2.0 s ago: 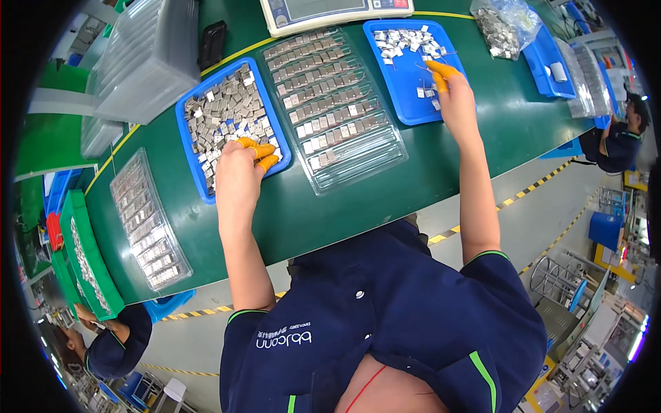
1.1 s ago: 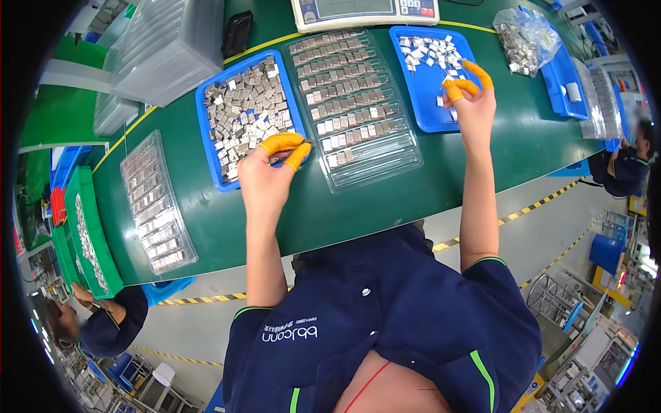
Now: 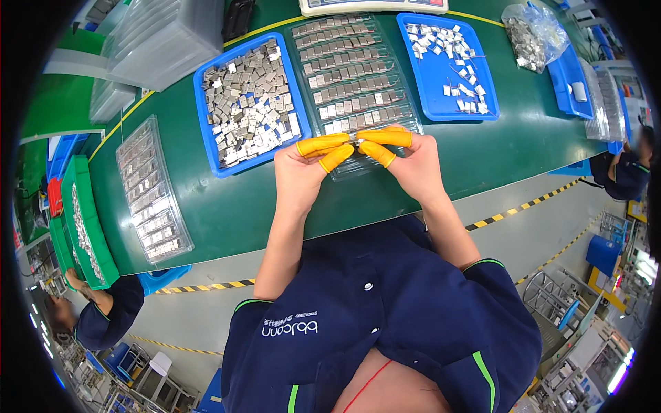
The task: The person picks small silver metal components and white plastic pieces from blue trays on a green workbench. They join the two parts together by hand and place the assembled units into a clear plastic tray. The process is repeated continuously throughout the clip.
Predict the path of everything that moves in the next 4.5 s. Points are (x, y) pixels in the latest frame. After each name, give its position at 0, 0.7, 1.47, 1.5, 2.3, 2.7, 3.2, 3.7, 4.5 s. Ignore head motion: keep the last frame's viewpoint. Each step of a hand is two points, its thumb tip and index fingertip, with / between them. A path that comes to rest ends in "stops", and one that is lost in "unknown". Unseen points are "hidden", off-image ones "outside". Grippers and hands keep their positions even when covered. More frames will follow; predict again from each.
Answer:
silver metal shell: (351, 138) (363, 156) (361, 139) stops
silver metal shell: hidden hidden hidden hidden (288, 113) (289, 119) (304, 124) (333, 128) (347, 141)
small white plastic piece: hidden hidden hidden hidden hidden (437, 67) (457, 49) (340, 126) (353, 138)
left hand: (344, 152)/(341, 136) (356, 162)/(356, 148) (282, 131)/(270, 118) (283, 129)/(270, 117) (283, 131)/(273, 122) (289, 132)/(280, 113) (301, 136)/(296, 117) (325, 143)/(328, 121) (341, 152)/(337, 134)
right hand: (367, 150)/(364, 135) (370, 162)/(369, 148) (396, 125)/(398, 116) (405, 119)/(408, 109) (426, 59)/(425, 43) (444, 72)/(444, 63) (456, 58)/(460, 47) (350, 130)/(341, 116) (366, 140)/(361, 128)

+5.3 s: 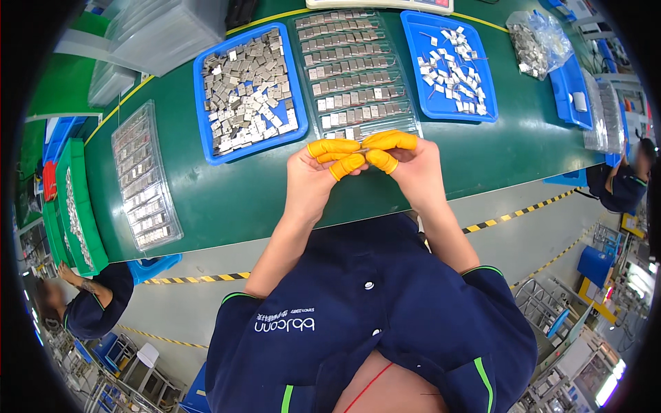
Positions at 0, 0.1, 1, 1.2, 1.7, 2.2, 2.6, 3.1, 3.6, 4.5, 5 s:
silver metal shell: (362, 151) (368, 164) (366, 133) stops
silver metal shell: hidden hidden hidden hidden hidden (273, 96) (292, 106) (335, 112) (346, 117) (371, 157) (375, 131)
small white plastic piece: hidden hidden hidden hidden hidden hidden (439, 61) (394, 92) (356, 113) (376, 157) hidden
left hand: (357, 158)/(356, 144) (359, 169)/(361, 156) (258, 136)/(250, 121) (266, 121)/(254, 106) (283, 110)/(273, 99) (266, 97)/(269, 89) (294, 115)/(288, 92) (328, 120)/(330, 104) (342, 130)/(337, 110) (361, 160)/(365, 144) (296, 121)/(300, 108)
right hand: (367, 158)/(366, 144) (370, 168)/(363, 156) (379, 141)/(373, 132) (390, 131)/(389, 120) (461, 97)/(465, 89) (435, 63)/(428, 51) (442, 65)/(442, 53) (400, 97)/(400, 80) (371, 116)/(368, 101) (376, 160)/(371, 146) (394, 139)/(389, 131)

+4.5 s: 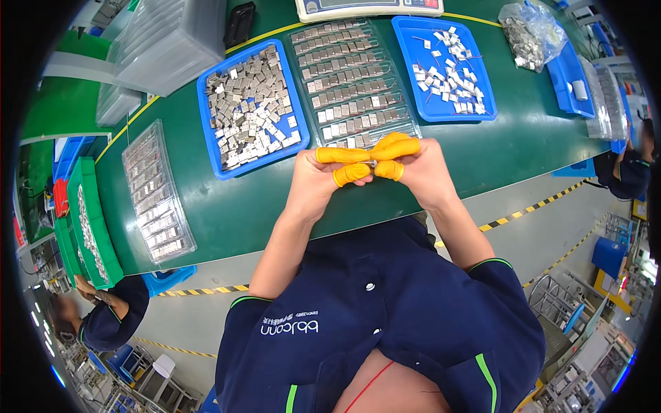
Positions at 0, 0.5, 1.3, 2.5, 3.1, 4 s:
silver metal shell: (371, 163) (375, 137) stops
silver metal shell: hidden hidden hidden (323, 130) (338, 133) (367, 141)
small white plastic piece: hidden hidden hidden (436, 54) (348, 131) hidden
left hand: (361, 167)/(363, 151) (297, 134)/(300, 121) (287, 129)/(274, 123) (324, 138)/(316, 122) (334, 141)/(327, 126) (361, 148)/(363, 135)
right hand: (375, 167)/(370, 153) (393, 144)/(387, 137) (451, 87)/(452, 75) (442, 71)/(448, 57) (360, 137)/(359, 122) (369, 151)/(369, 137)

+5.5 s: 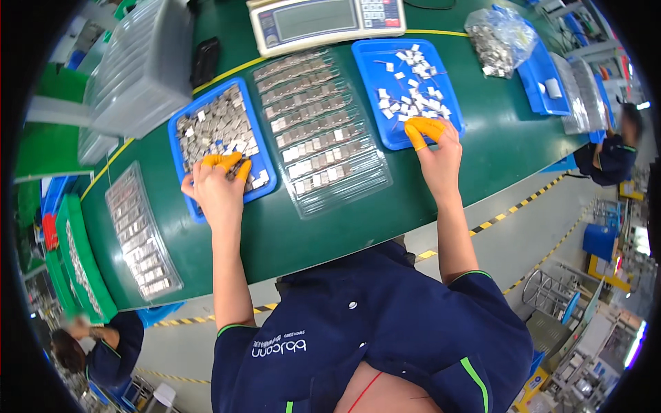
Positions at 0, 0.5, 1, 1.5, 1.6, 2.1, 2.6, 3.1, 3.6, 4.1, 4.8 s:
silver metal shell: hidden (248, 160) (292, 167) (336, 170) (336, 172) (351, 193) (350, 191) (355, 166) stops
small white plastic piece: hidden (382, 92) (373, 113) (346, 163) (345, 166) (356, 191) hidden hidden hidden hidden hidden
left hand: (242, 168)/(230, 163) (248, 170)/(237, 165) (289, 177)/(282, 170) (327, 183)/(326, 164) (326, 185)/(324, 164) (340, 199)/(340, 179) (346, 203)/(344, 190) (275, 193)/(272, 180) (231, 191)/(214, 175) (241, 179)/(227, 172) (258, 166)/(249, 163)
right hand: (411, 132)/(414, 125) (383, 103)/(381, 89) (383, 118)/(382, 106) (361, 168)/(358, 149) (361, 169)/(358, 150) (361, 195)/(357, 172) (353, 195)/(347, 187) (369, 169)/(366, 163) (395, 115)/(394, 99) (396, 103)/(385, 91) (420, 84)/(420, 75)

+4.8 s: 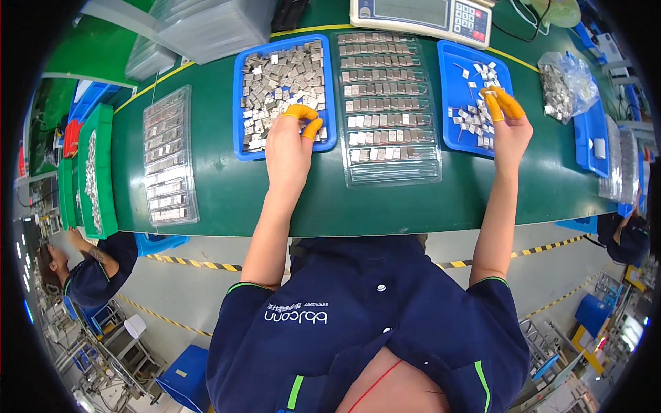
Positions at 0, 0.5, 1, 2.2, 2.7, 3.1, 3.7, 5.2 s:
silver metal shell: (316, 117) (336, 119) (345, 120) (389, 200) (416, 154) stops
small white plastic piece: (486, 93) (471, 109) (423, 121) (391, 202) hidden hidden hidden hidden
left hand: (317, 124)/(309, 118) (341, 127)/(325, 112) (343, 130)/(339, 112) (379, 202)/(384, 188) (343, 184)/(350, 172) (306, 170)/(308, 155) (350, 179)/(354, 163) (388, 220)/(398, 190)
right hand: (489, 99)/(491, 92) (467, 115)/(477, 102) (429, 131)/(430, 118) (390, 212)/(390, 191) (429, 163)/(427, 152) (431, 164)/(427, 153) (430, 165)/(430, 157) (428, 164)/(434, 152)

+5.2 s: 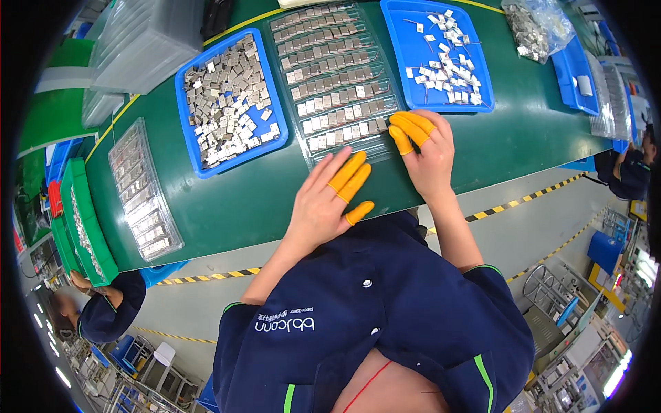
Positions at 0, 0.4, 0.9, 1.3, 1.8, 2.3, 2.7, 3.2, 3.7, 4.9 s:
silver metal shell: hidden hidden hidden hidden hidden hidden (260, 111) (316, 121) (351, 187) (392, 148)
small white plastic piece: hidden hidden hidden hidden (449, 59) (459, 81) (440, 80) (327, 115) (358, 190) hidden
left hand: (365, 202)/(368, 169) (366, 201)/(367, 174) (357, 194)/(364, 175) (348, 189)/(355, 174) (264, 123)/(250, 115) (265, 118)/(249, 113) (260, 119)/(250, 117) (307, 132)/(300, 111) (340, 188)/(341, 174) (381, 154)/(385, 141)
right hand: (397, 134)/(400, 120) (386, 137)/(388, 123) (386, 132)/(393, 118) (440, 80)/(444, 75) (459, 67)/(455, 57) (464, 93)/(462, 79) (448, 92)/(446, 74) (341, 120)/(338, 99) (366, 206)/(357, 173) (407, 158)/(413, 135)

